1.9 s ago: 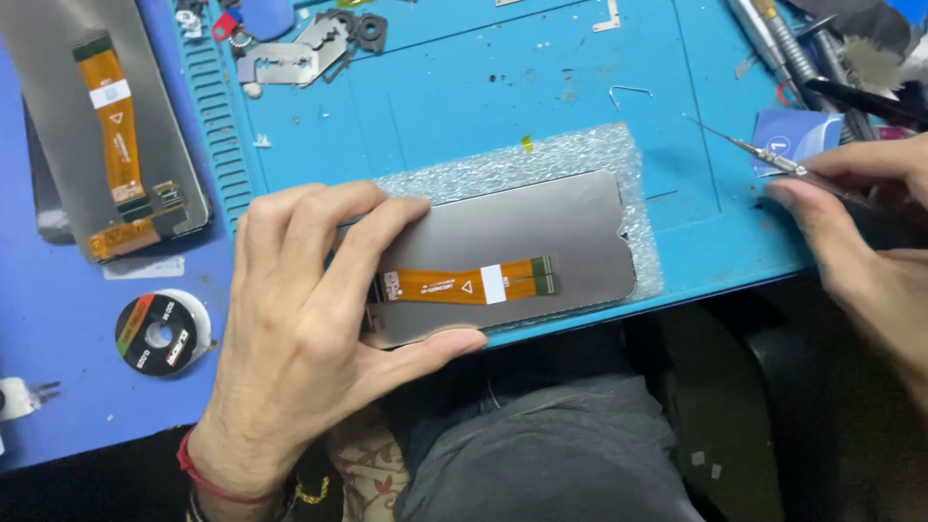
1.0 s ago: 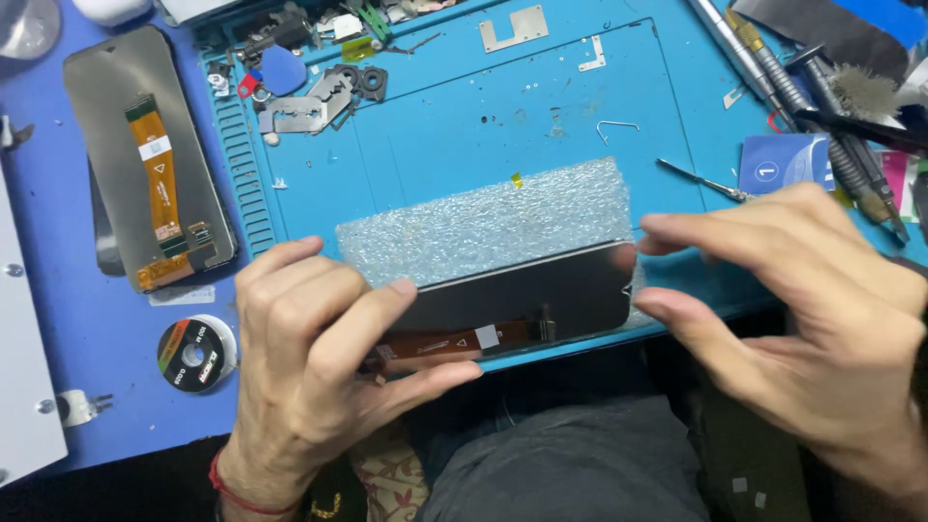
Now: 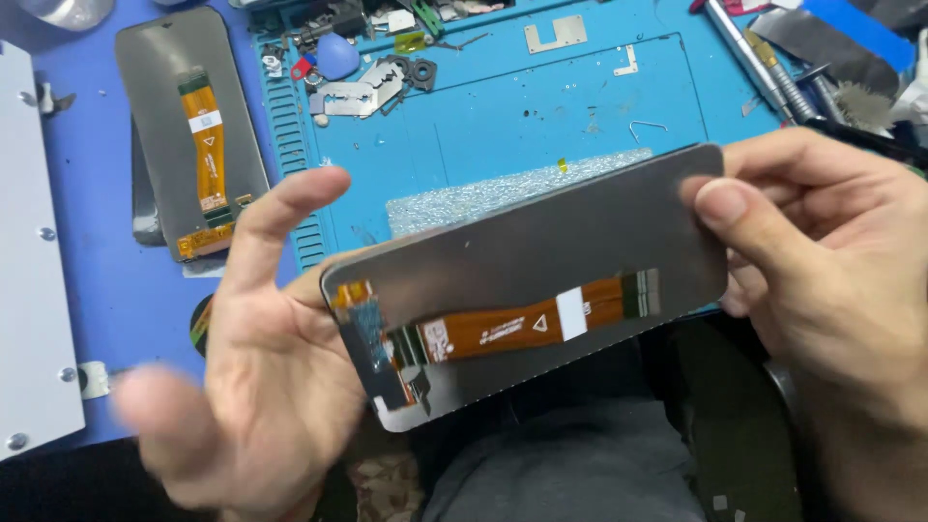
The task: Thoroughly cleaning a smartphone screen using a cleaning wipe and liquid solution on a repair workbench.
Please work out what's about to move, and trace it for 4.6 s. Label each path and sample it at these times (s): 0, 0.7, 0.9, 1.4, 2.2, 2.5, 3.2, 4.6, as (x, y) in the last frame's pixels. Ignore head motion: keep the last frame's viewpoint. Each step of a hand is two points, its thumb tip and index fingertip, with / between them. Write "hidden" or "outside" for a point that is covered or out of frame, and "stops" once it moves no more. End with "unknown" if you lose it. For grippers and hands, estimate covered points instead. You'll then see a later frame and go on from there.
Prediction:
smartphone display panel: (525, 286) (562, 247) (528, 261) (548, 254) stops
small white cleaning wipe: hidden (927, 92) (927, 92) (927, 92) (927, 92) (927, 92) (639, 399) (560, 408)
left hand: (135, 399)/(337, 173) (489, 238)/(587, 156) (489, 227)/(538, 168) (594, 347)/(542, 148) (537, 310)/(511, 218) (539, 318)/(524, 238) (602, 442)/(597, 380) (524, 403)/(522, 383)
right hand: (700, 180)/(696, 178) (819, 201)/(776, 186) (806, 211)/(781, 186) (695, 228)/(685, 211) unknown

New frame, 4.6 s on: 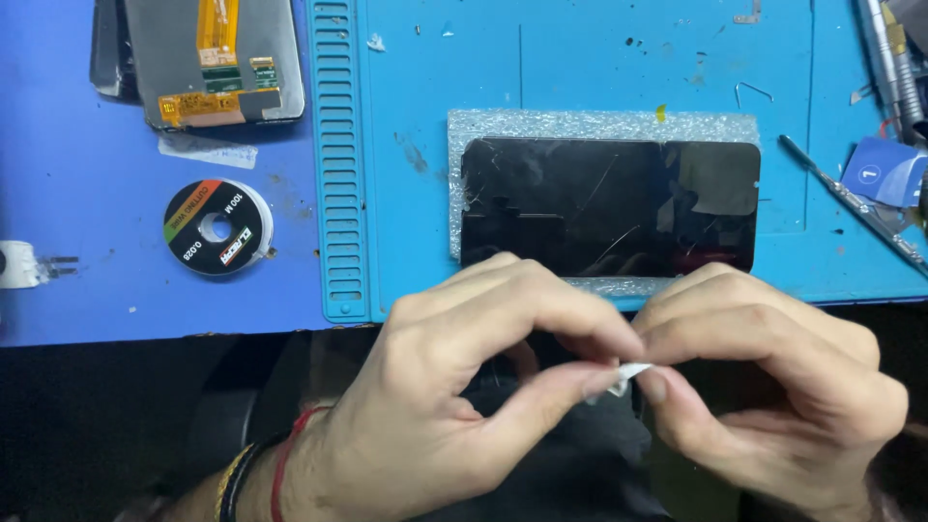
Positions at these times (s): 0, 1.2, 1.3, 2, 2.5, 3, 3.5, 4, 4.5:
small white cleaning wipe: (624, 376) (724, 244) (726, 246) (731, 234) (735, 153) (743, 217) (747, 209) (761, 187) (746, 178)
left hand: (617, 364)/(625, 341) (657, 252)/(644, 126) (655, 254)/(652, 128) (634, 262)/(633, 114) (632, 265)/(631, 113) (635, 268)/(634, 113) (639, 271)/(640, 114) (638, 271)/(645, 119) (638, 278)/(645, 121)
right hand: (635, 368)/(639, 349) (735, 284)/(716, 234) (711, 313)/(708, 240) (709, 332)/(719, 221) (693, 260)/(722, 158) (712, 277)/(732, 177) (746, 252)/(744, 180) (773, 206)/(755, 177) (776, 172)/(757, 163)

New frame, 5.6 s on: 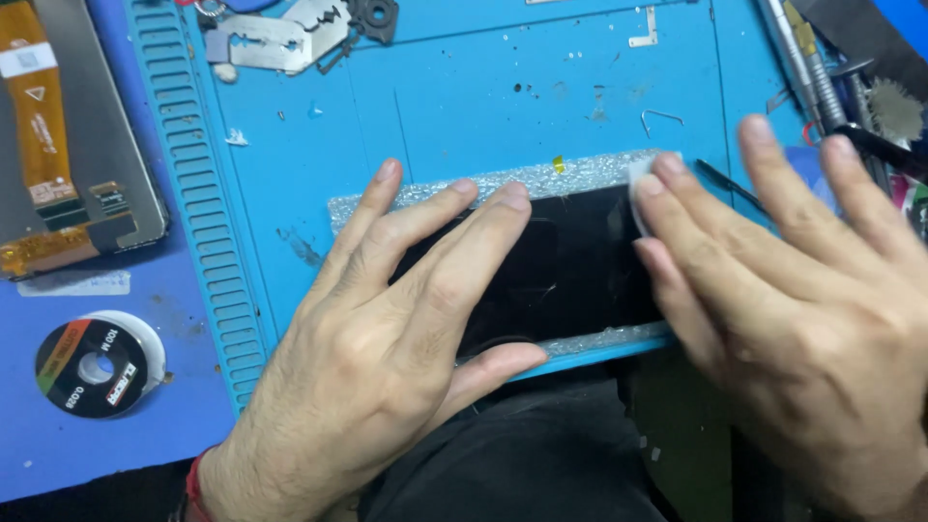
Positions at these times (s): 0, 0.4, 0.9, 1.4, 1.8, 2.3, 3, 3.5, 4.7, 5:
small white cleaning wipe: (651, 196) (642, 274) (642, 311) (604, 313) (640, 242) (652, 256) (596, 326) (581, 313) (540, 281) (566, 273)
left hand: (550, 352)/(512, 211) (550, 350)/(503, 214) (550, 349)/(506, 209) (545, 355)/(504, 218) (540, 350)/(497, 216) (546, 350)/(499, 216) (544, 347)/(496, 224) (534, 360)/(490, 226) (542, 358)/(492, 212) (537, 362)/(490, 209)
right hand: (653, 250)/(635, 191) (662, 313)/(623, 242) (677, 362)/(619, 285) (635, 372)/(588, 295) (644, 330)/(602, 255) (659, 333)/(613, 258) (632, 374)/(584, 298) (619, 353)/(572, 273) (587, 329)/(532, 267) (605, 313)/(545, 248)

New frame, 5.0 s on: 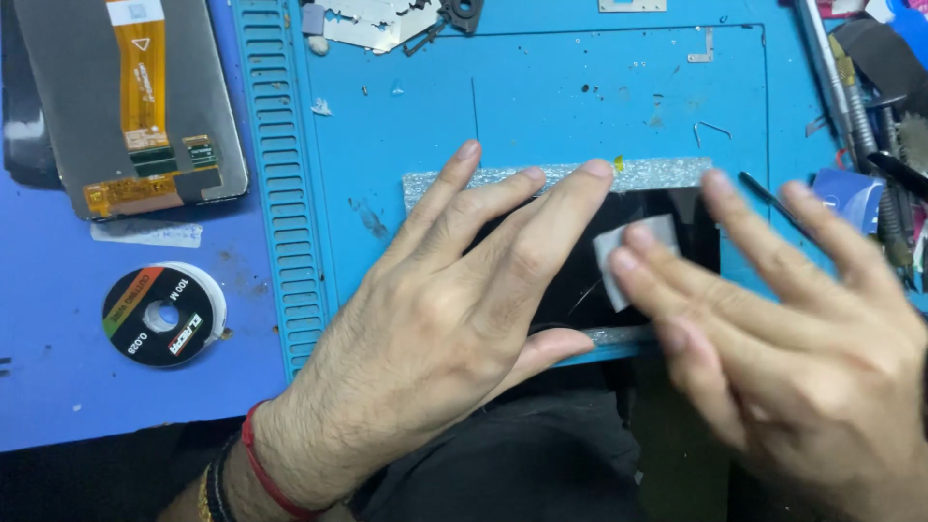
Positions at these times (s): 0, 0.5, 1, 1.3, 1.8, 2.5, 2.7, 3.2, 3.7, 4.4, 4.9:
small white cleaning wipe: (637, 260) (650, 241) (657, 238) (662, 206) (679, 236) (679, 253) (661, 285) (622, 280) (695, 301) (705, 211) (681, 311)
left hand: (588, 346)/(594, 185) (589, 346)/(600, 180) (588, 345)/(598, 177) (594, 346)/(595, 180) (609, 420)/(609, 190) (602, 393)/(594, 190) (604, 389)/(596, 188) (601, 395)/(596, 193) (588, 404)/(593, 188) (593, 396)/(597, 184) (591, 359)/(579, 194)
right hand: (673, 298)/(616, 235) (683, 282)/(624, 218) (681, 289)/(630, 226) (678, 298)/(627, 227) (687, 334)/(639, 255) (686, 340)/(639, 259) (692, 344)/(644, 265) (659, 332)/(610, 260) (740, 330)/(678, 262) (721, 284)/(678, 212) (726, 362)/(665, 288)

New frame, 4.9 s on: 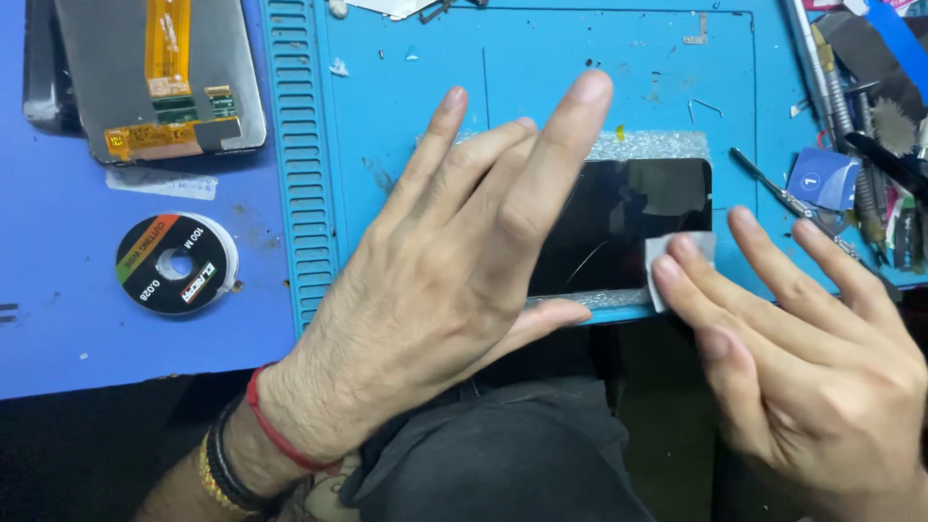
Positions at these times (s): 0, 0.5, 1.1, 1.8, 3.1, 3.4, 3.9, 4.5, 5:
small white cleaning wipe: (679, 270) (700, 268) (606, 264) (529, 278) (569, 172) (567, 202) (550, 171) (562, 218) (563, 231)
left hand: (590, 325)/(594, 136) (548, 325)/(533, 145) (551, 367)/(527, 145) (566, 348)/(512, 138) (558, 307)/(524, 137) (563, 311)/(525, 137) stops
right hand: (721, 314)/(663, 250) (713, 313)/(657, 257) (625, 323)/(574, 257) (583, 332)/(528, 267) (608, 258)/(554, 195) (608, 262)/(550, 203) (588, 259)/(532, 198) (602, 258)/(540, 205) (616, 265)/(554, 211)

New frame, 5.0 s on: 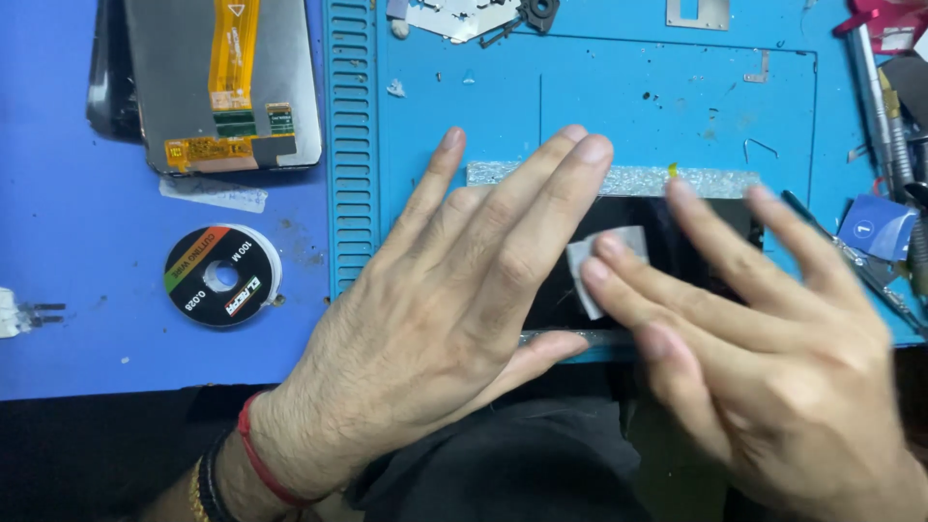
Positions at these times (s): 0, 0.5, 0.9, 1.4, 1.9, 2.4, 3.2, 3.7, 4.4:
small white cleaning wipe: (606, 268) (628, 259) (641, 207) (645, 265) (631, 303) (626, 302) (627, 266) (628, 283) (605, 305)
left hand: (592, 345)/(589, 178) (597, 341)/(589, 172) (596, 344)/(589, 173) (590, 379)/(602, 185) (599, 386)/(601, 188) (595, 377)/(598, 193) (600, 365)/(605, 189) (598, 366)/(605, 192) (579, 431)/(605, 188)
right hand: (661, 309)/(597, 247) (684, 309)/(619, 244) (649, 297)/(601, 227) (665, 335)/(606, 262) (671, 345)/(604, 285) (656, 355)/(599, 287) (645, 308)/(602, 262) (633, 331)/(600, 277) (624, 371)/(600, 277)

